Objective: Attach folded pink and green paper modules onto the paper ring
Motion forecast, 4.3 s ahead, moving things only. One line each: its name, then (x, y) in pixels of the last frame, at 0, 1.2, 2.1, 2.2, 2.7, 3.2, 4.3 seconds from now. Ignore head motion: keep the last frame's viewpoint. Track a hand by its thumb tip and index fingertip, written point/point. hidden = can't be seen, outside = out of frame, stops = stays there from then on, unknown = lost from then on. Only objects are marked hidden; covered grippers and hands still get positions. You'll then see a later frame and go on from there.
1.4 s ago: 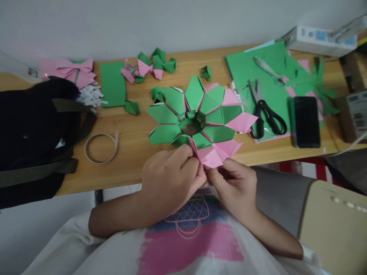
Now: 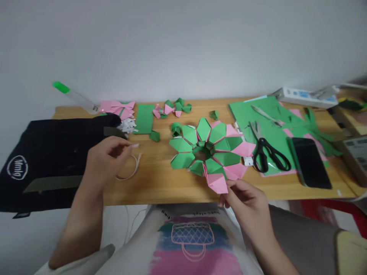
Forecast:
left hand: (129, 145)/(132, 147) (185, 172)/(189, 167) (210, 173)/(218, 174) (211, 173)/(219, 174) (210, 172)/(219, 173) (215, 177)/(219, 172) (218, 174)/(221, 171)
right hand: (220, 185)/(222, 196) (222, 183)/(223, 193) (224, 195)/(222, 176) (224, 193)/(222, 177) (220, 191)/(216, 183) (220, 189)/(219, 181) (225, 185)/(229, 173)

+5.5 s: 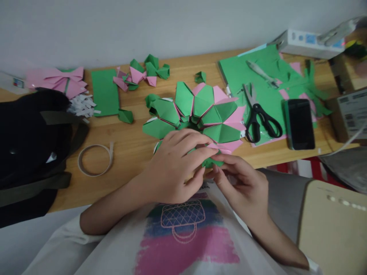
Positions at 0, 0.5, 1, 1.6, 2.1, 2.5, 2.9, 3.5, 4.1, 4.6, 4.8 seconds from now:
folded pink paper module: hidden (204, 154) (190, 159) (185, 148) stops
left hand: (202, 162)/(218, 152) (189, 152)/(192, 163) (192, 155)/(202, 156) (177, 159)/(186, 159) (175, 160)/(183, 158) (184, 163)/(185, 160) (181, 163)/(184, 163) (183, 162)/(188, 161) (183, 163)/(186, 161) (182, 162)/(188, 162) (181, 162)/(190, 163)
right hand: (214, 170)/(212, 160) (220, 162)/(213, 155) (211, 161)/(206, 161) (206, 158)/(202, 156) (205, 158)/(202, 156) (204, 159)/(202, 157) (206, 161)/(202, 159) (204, 160)/(201, 159) (206, 161)/(200, 159) stops

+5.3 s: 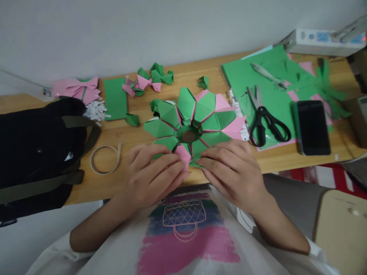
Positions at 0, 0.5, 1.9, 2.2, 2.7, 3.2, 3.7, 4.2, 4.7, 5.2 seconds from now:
folded pink paper module: (182, 156) (181, 157) (177, 153) (177, 152) (178, 153) (178, 152) (176, 158) (174, 157) (172, 154) (170, 155)
left hand: (183, 166)/(182, 165) (185, 166)/(185, 166) (183, 164)/(182, 162) (184, 164)/(183, 162) (186, 166)/(184, 163) (184, 164)/(183, 162) (182, 171)/(176, 161) (179, 166)/(176, 155) (181, 165)/(174, 152) (182, 165)/(171, 152)
right hand: (202, 164)/(198, 164) (200, 165)/(197, 164) (194, 162)/(190, 162) (198, 164)/(191, 158) (200, 162)/(190, 156) (205, 162)/(198, 159) (203, 160)/(197, 158) (202, 160)/(197, 159) (197, 161)/(194, 159) (191, 166)/(186, 161)

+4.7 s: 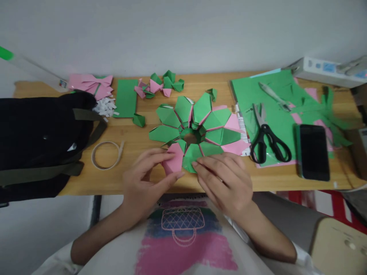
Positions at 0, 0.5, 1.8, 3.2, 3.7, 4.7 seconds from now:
folded pink paper module: (173, 159) (171, 160) (171, 164) (172, 161) (172, 163) (178, 166)
left hand: (181, 171)/(176, 158) (181, 172)/(173, 157) (180, 172)/(177, 160) (184, 175)/(175, 158) (183, 175)/(178, 159) (187, 173)/(183, 168)
right hand: (197, 170)/(194, 168) (191, 173)/(186, 168) (191, 172)/(186, 169) stops

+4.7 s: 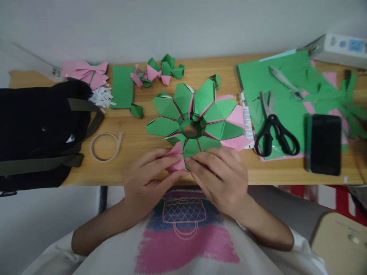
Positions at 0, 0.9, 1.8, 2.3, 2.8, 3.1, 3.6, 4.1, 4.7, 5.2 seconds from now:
folded pink paper module: (175, 158) (175, 162) (174, 161) (175, 158) (176, 160) (175, 159) (174, 142) (182, 147) (179, 159) (177, 170)
left hand: (185, 166)/(180, 161) (178, 167)/(182, 161) (176, 166)/(180, 162) (176, 165)/(182, 160) (180, 166)/(181, 162) (176, 166)/(180, 162) (177, 154)/(182, 150) (184, 142)/(181, 151) (185, 159)/(182, 165) (160, 170)/(159, 166)
right hand: (191, 165)/(187, 164) (192, 167)/(189, 165) (197, 167)/(194, 166) (195, 168)/(192, 167) (194, 168)/(190, 166) (194, 169)/(190, 168) (197, 154)/(190, 153) (197, 147)/(191, 151) (194, 164)/(189, 164) (197, 170)/(192, 169)

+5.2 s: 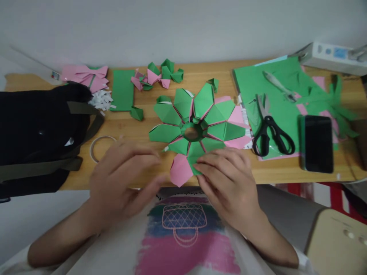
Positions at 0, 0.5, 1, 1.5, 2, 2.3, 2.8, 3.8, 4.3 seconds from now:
folded pink paper module: (180, 170) (179, 170) (180, 168) (184, 166) (180, 156) (178, 149) (189, 158) (180, 178) (181, 175)
left hand: (163, 171)/(162, 166) (169, 174)/(176, 177) (173, 164)/(182, 164) (169, 158)/(179, 166) (181, 155)/(177, 166) (181, 147)/(174, 160) (184, 157)/(178, 164) (172, 172)/(178, 176) (172, 171)/(177, 174)
right hand: (199, 170)/(194, 169) (192, 171)/(186, 175) (195, 166)/(188, 167) (204, 161)/(198, 157) (199, 160)/(203, 141) (200, 157)/(202, 142) (201, 164)/(205, 141) (196, 171)/(191, 175) (197, 170)/(193, 170)

